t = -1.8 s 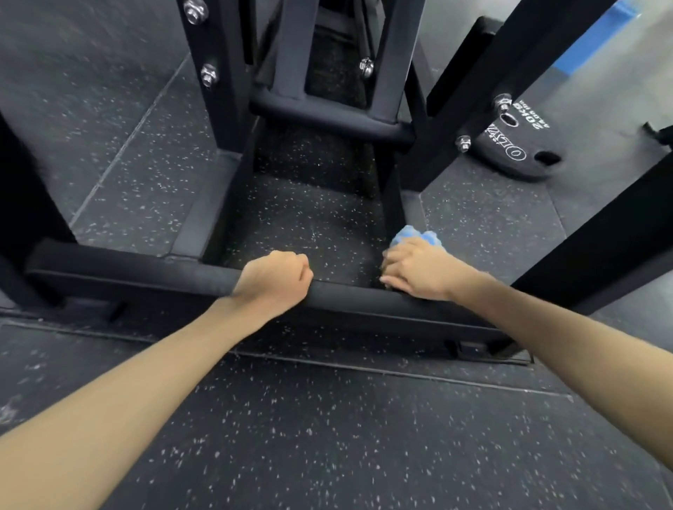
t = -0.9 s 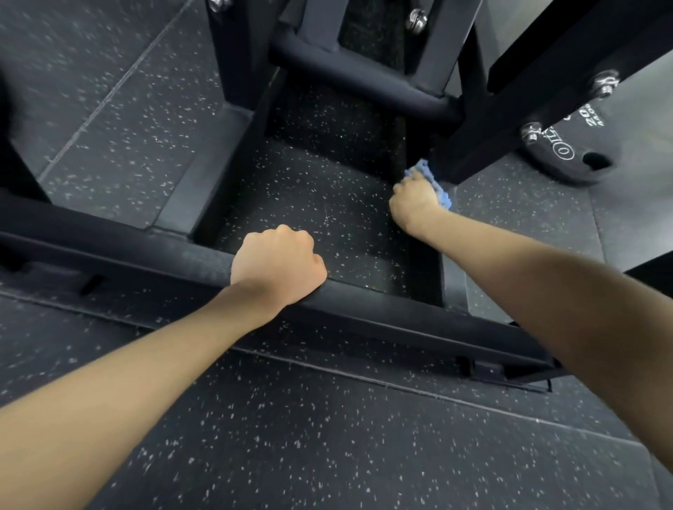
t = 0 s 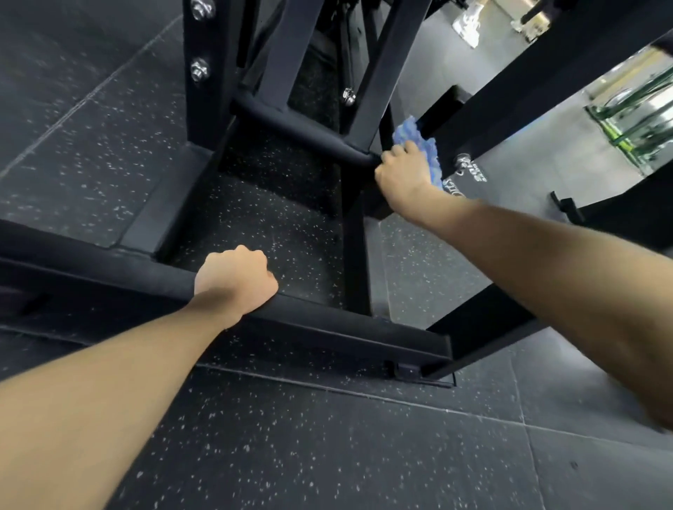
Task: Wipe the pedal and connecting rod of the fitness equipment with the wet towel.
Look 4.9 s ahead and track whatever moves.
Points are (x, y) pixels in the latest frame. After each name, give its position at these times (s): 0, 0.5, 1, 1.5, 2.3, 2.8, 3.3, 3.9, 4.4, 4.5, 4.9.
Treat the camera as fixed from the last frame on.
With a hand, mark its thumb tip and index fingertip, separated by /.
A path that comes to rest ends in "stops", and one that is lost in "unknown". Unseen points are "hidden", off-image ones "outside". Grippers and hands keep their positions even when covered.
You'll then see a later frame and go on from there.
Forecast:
blue striped towel: (420, 147) (530, 61) (533, 56) (189, 199) (215, 160) (278, 83) (339, 132) (363, 121) (397, 47) (407, 16) (404, 7)
left hand: (262, 263)/(253, 273) (264, 261)/(256, 275) (266, 261)/(258, 264) (149, 190)/(153, 187) (171, 164)/(171, 182) (166, 168)/(161, 179) (216, 170)/(165, 147) (213, 155)/(179, 148) (219, 149)/(181, 151) stops
right hand: (390, 171)/(390, 173) (515, 48)/(472, 67) (490, 90)/(489, 80) (208, 174)/(191, 185) (229, 141)/(216, 141) (258, 92)/(254, 66) (334, 158)/(329, 127) (358, 138)/(359, 107) (386, 65)/(405, 23) (395, 29)/outside (397, 17)/outside

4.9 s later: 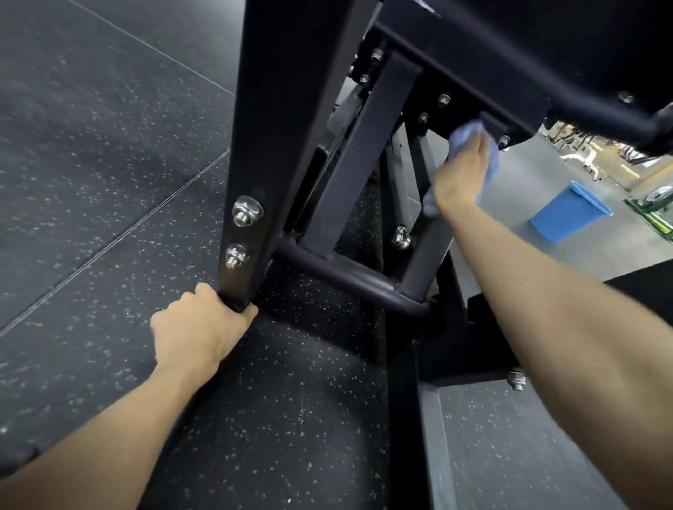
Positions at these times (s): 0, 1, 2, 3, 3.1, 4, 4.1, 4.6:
blue striped towel: (468, 156) (331, 215) (367, 141) (401, 296) (406, 317) (428, 205) (436, 196) (480, 120)
right hand: (461, 165)/(482, 125) (338, 250)/(311, 224) (339, 167)/(331, 146) unknown

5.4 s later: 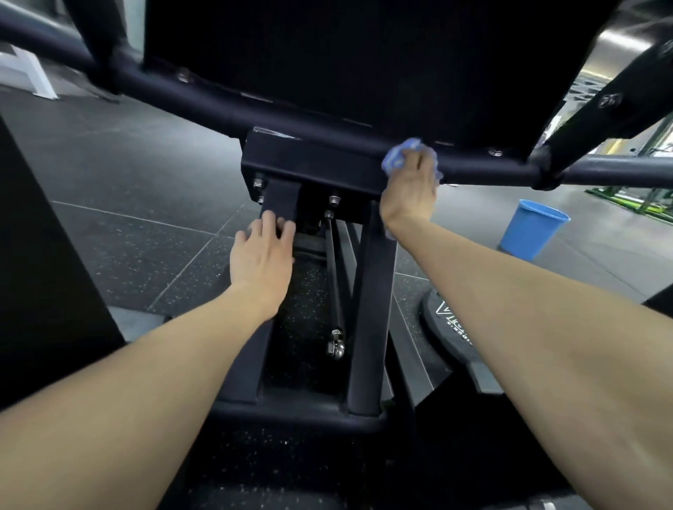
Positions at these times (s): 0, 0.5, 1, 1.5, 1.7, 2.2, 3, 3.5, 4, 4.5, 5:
blue striped towel: (408, 163) (291, 130) (270, 110) (289, 127) (429, 142) (479, 153) (431, 185) (417, 216) (292, 145) (399, 192) (386, 305)
left hand: (290, 248)/(282, 214) (286, 249)/(271, 234) (288, 248)/(274, 230) (286, 250)/(271, 230) (287, 249)/(272, 230) (287, 248)/(270, 229) (287, 250)/(272, 230) (286, 250)/(272, 230) (288, 249)/(271, 230) (287, 248)/(268, 235) (281, 278)/(274, 239)
right hand: (400, 177)/(414, 145) (281, 168)/(258, 118) (250, 146)/(230, 116) (301, 163)/(275, 130) (423, 164)/(431, 129) (462, 182)/(479, 142) (451, 166)/(443, 171) (435, 201)/(423, 202) (274, 171)/(256, 142) (380, 223)/(392, 178) (369, 337)/(376, 287)

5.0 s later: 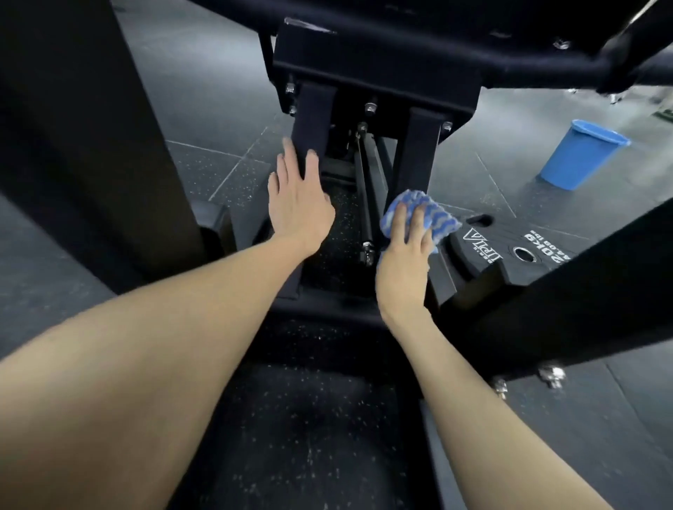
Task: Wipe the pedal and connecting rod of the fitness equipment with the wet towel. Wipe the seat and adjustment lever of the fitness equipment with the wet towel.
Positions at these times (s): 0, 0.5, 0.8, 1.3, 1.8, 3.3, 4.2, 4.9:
blue striped towel: (420, 219) (342, 292) (314, 396) (200, 383) outside (459, 498) (414, 491) outside
left hand: (316, 190)/(309, 149) (272, 353)/(295, 297) (248, 378)/(272, 357) (100, 412)/(137, 393) (186, 447)/(199, 437) (348, 480)/(358, 456) outside outside
right hand: (401, 249)/(410, 201) (343, 331)/(328, 284) (310, 368)/(310, 351) (203, 419)/(183, 380) outside outside/(421, 491) outside/(408, 489) outside

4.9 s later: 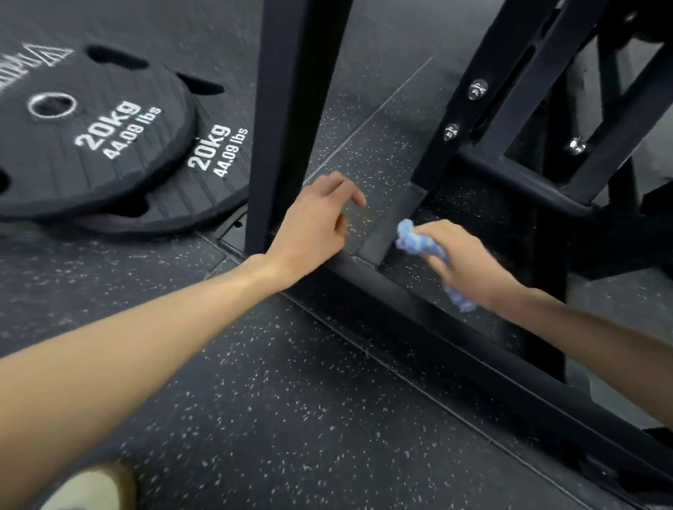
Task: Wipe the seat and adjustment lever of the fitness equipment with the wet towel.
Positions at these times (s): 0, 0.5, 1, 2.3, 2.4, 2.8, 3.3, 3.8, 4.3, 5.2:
blue striped towel: (429, 254) (308, 240) (417, 326) (554, 430) (566, 439) (445, 367) (354, 262) (264, 185) (287, 122) outside
left hand: (331, 214)/(358, 203) (248, 219)/(244, 184) (323, 283)/(328, 258) (490, 336)/(496, 345) (488, 335)/(496, 347) (459, 295)/(492, 302) (250, 210)/(284, 204) (168, 121)/(193, 102) (149, 100)/(175, 81) (155, 67)/(178, 50)
right hand: (423, 244)/(409, 246) (277, 291)/(263, 292) (402, 365)/(386, 350) unknown

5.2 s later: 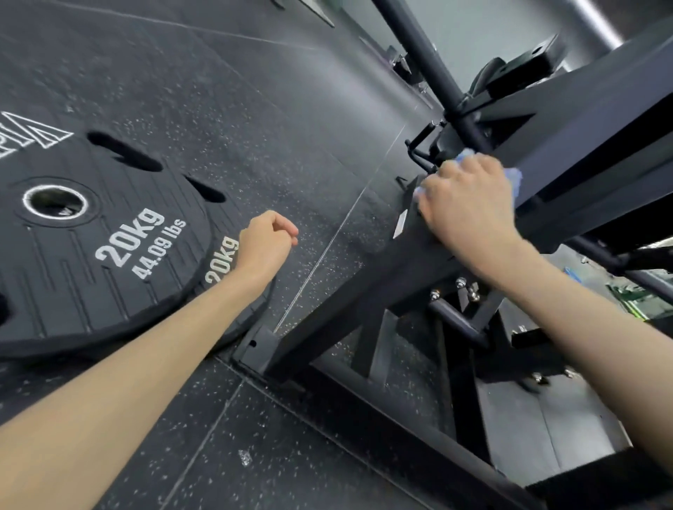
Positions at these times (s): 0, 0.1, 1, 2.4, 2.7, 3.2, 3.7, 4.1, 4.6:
blue striped towel: (478, 179) (473, 184) outside outside outside outside outside outside outside
left hand: (274, 239)/(296, 230) (281, 237)/(304, 229) (441, 206)/(465, 179) (528, 201)/(503, 156) (587, 159)/(553, 120) outside outside outside outside
right hand: (439, 206)/(449, 225) (426, 199)/(440, 218) (626, 11)/(625, 15) outside outside outside outside outside outside

